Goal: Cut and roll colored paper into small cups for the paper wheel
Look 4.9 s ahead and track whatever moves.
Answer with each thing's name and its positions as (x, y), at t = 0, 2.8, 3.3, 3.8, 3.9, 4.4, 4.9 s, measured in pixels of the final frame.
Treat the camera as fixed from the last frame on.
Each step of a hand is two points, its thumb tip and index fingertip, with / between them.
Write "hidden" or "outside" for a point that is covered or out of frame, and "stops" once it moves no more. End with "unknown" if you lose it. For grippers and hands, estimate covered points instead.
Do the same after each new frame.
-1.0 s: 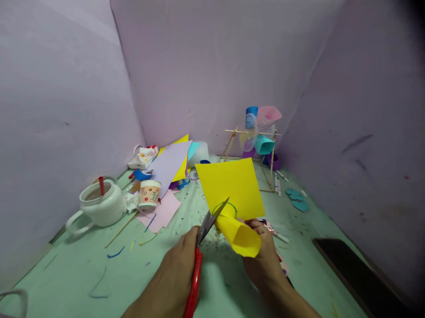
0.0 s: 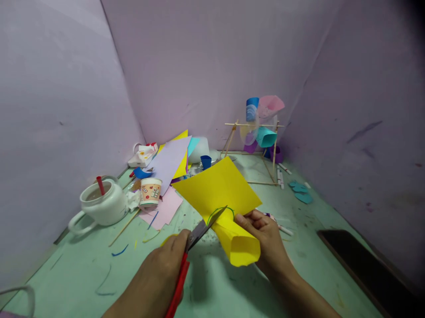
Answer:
yellow paper sheet with green circle: (217, 192) (186, 247) (190, 259) (200, 258) (218, 254) stops
yellow paper cup: (237, 240) (224, 268) (227, 271) (220, 229) (236, 215) (232, 206) (224, 228)
right hand: (233, 215)/(233, 217) (226, 244)/(223, 251) (229, 239)/(228, 242) (228, 220)/(227, 223) (234, 212)/(232, 213) (235, 213)/(235, 218) (222, 229)/(218, 226)

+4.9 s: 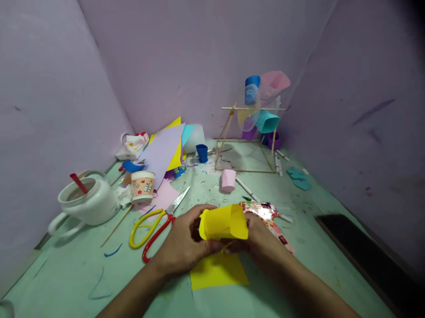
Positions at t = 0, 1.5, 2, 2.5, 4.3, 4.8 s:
yellow paper cup: (224, 223) (228, 263) (233, 263) (229, 264) hidden (213, 270)
left hand: (224, 244)/(219, 210) (203, 270)/(205, 272) (209, 271)/(213, 264) (203, 270)/(206, 270) unknown
right hand: (223, 225)/(218, 220) (229, 271)/(228, 288) (226, 268)/(232, 292) (231, 270)/(229, 290) (200, 287)/(197, 231) (200, 278)/(199, 230)

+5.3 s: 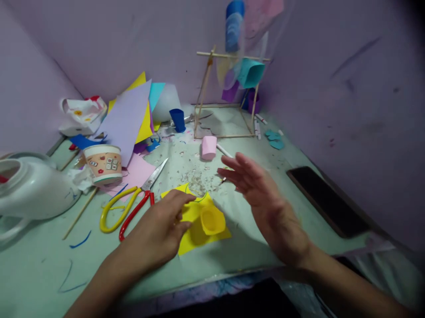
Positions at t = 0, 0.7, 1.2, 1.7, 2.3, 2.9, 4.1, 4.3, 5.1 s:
yellow paper cup: (209, 223) (194, 213) (202, 211) (201, 215) (192, 205) (192, 204) (194, 218) (203, 204) (197, 205)
left hand: (188, 224)/(199, 206) (186, 223)/(193, 234) (197, 239)/(194, 223) (210, 228)/(206, 259) (198, 210)/(194, 240) (196, 225)/(199, 237) (196, 243)/(208, 228) (189, 245)/(163, 208) (201, 219)/(196, 190)
right hand: (278, 208)/(237, 158) (239, 177)/(211, 186) (238, 184)/(209, 184) (245, 190)/(206, 184) (220, 208)/(213, 189) (222, 206)/(210, 186) (216, 223)/(201, 197) (226, 205)/(208, 191) (201, 215)/(203, 200)

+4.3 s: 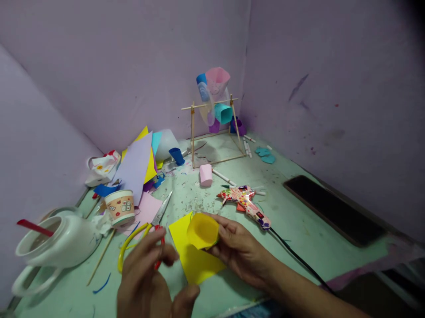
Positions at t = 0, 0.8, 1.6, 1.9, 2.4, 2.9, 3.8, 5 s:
yellow paper cup: (203, 231) (199, 233) (201, 242) (201, 243) (201, 235) (201, 233) (200, 232) (206, 231)
left hand: (191, 271)/(163, 238) (203, 245)/(195, 218) (194, 238)/(201, 240) (191, 235)/(196, 234) (194, 239)/(200, 229) (194, 240)/(198, 227) (185, 241)/(191, 232) (198, 247)/(192, 220)
right hand: (216, 228)/(201, 218) (201, 241)/(201, 227) (206, 230)/(206, 228) (206, 229)/(206, 228) (205, 241)/(202, 224) (207, 242)/(202, 220) (216, 236)/(210, 217) (227, 219)/(221, 205)

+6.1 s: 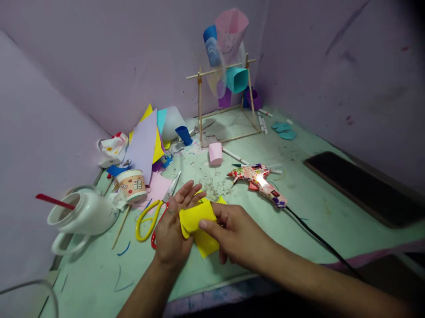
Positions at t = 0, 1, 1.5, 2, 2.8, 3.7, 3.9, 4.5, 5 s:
yellow paper cup: (198, 217) (189, 224) (187, 224) (192, 214) (186, 225) (207, 229) (204, 230) (206, 227) (202, 225)
left hand: (171, 191)/(191, 184) (162, 196)/(180, 183) (161, 197)/(179, 185) (158, 191)/(181, 180) (160, 191)/(181, 179) (201, 215)/(207, 194) (179, 225)/(201, 193) (178, 203)/(195, 185) (173, 199)/(190, 182)
right hand: (199, 223)/(195, 227) (191, 231)/(189, 230) (190, 235)/(190, 237) (194, 220)/(191, 225) (199, 234)/(192, 247) (190, 236)/(195, 230) (190, 240)/(192, 230) (191, 237)/(190, 221) (194, 237)/(189, 230)

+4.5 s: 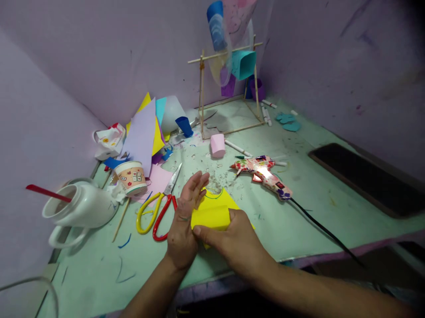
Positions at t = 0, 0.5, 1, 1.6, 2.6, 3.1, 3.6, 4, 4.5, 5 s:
yellow paper cup: (211, 219) (206, 217) (199, 214) (202, 201) (199, 228) (204, 189) (206, 187) (236, 132) (191, 135) (230, 154)
left hand: (182, 195)/(199, 176) (175, 191)/(192, 173) (172, 185)/(190, 171) (179, 183)/(187, 175) (181, 185)/(192, 189) (207, 198)/(199, 184) (189, 190)/(183, 174) (182, 185)/(176, 178) (190, 192)/(191, 187) (195, 204)/(194, 213)
right hand: (195, 230)/(194, 213) (198, 229)/(192, 222) (205, 226)/(209, 243) (205, 216)/(205, 228) (202, 247)/(193, 230) (208, 199)/(203, 168) (209, 193)/(208, 174) (232, 141)/(233, 123) (192, 139)/(188, 124) (250, 167)/(245, 165)

